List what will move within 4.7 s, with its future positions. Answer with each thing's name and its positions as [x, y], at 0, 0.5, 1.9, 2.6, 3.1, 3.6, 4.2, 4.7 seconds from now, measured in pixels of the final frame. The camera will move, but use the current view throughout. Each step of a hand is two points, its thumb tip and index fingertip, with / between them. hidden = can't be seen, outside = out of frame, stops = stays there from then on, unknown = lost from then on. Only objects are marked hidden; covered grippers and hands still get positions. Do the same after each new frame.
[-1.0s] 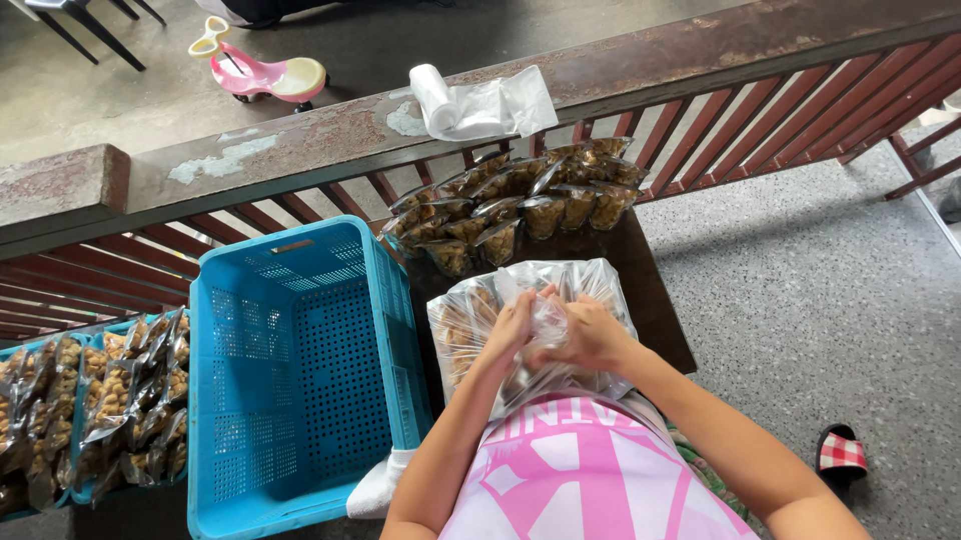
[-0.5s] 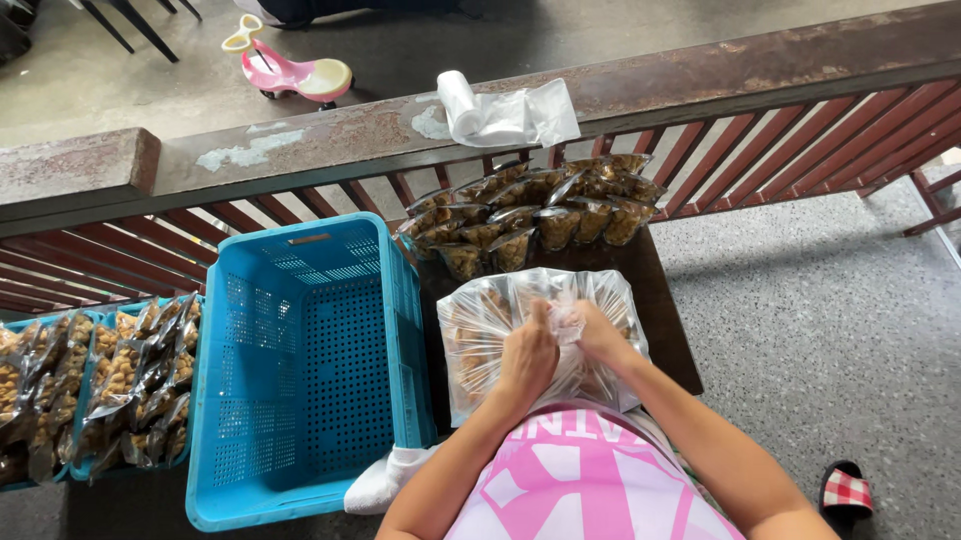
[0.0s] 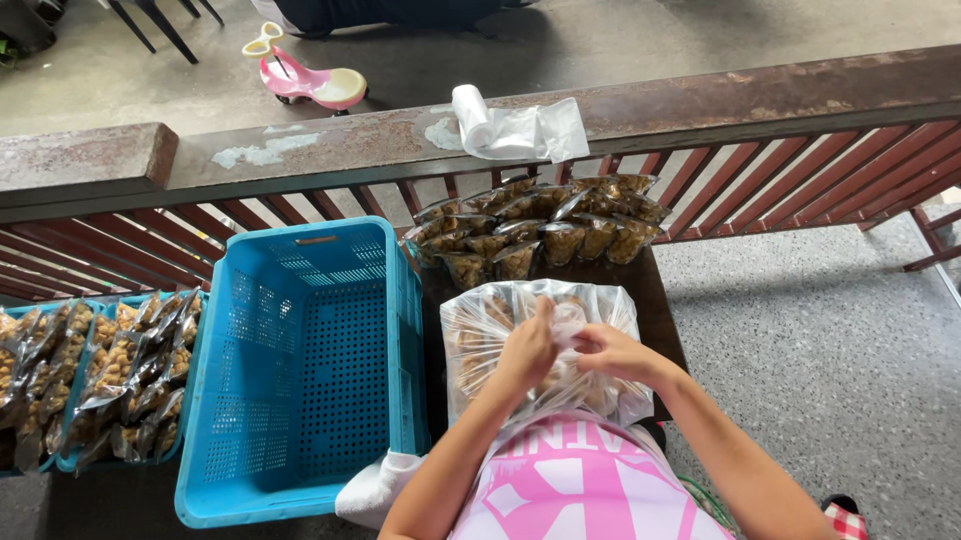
left hand: [552, 335]/[548, 307] [547, 349]/[554, 325] [548, 356]/[557, 330] [554, 348]/[561, 306] [579, 320]/[573, 310] [549, 358]/[546, 338] [541, 348]/[541, 342] [544, 348]/[541, 341]
right hand: [566, 357]/[562, 351] [560, 357]/[578, 351] [571, 304]/[566, 320] [552, 337]/[546, 329] [555, 360]/[547, 342] [565, 325]/[557, 335] [570, 322]/[553, 333] [550, 346]/[549, 336]

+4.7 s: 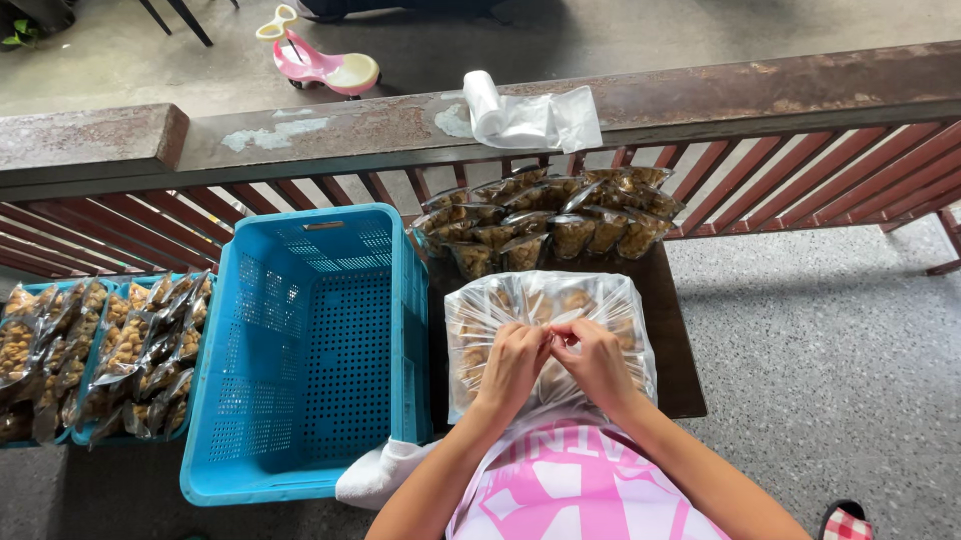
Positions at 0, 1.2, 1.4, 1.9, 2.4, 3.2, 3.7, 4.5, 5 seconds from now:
white cloth: [378, 474] [378, 474] [378, 474] [378, 474] [378, 474] [378, 474] [396, 481] [460, 389] [455, 361]
left hand: [549, 343]/[546, 335] [550, 329]/[550, 335] [549, 331]/[547, 331] [542, 316]/[542, 317] [538, 347]/[534, 303] [461, 379]/[447, 357] [390, 461]/[370, 455] [440, 387]/[458, 359] [464, 350]/[457, 347]
right hand: [555, 341]/[554, 331] [557, 349]/[566, 338] [554, 345]/[563, 343] [552, 352]/[561, 349] [578, 356]/[584, 343] [534, 368]/[551, 349] [534, 361]/[548, 352] [623, 330]/[622, 320] [556, 378]/[558, 349]

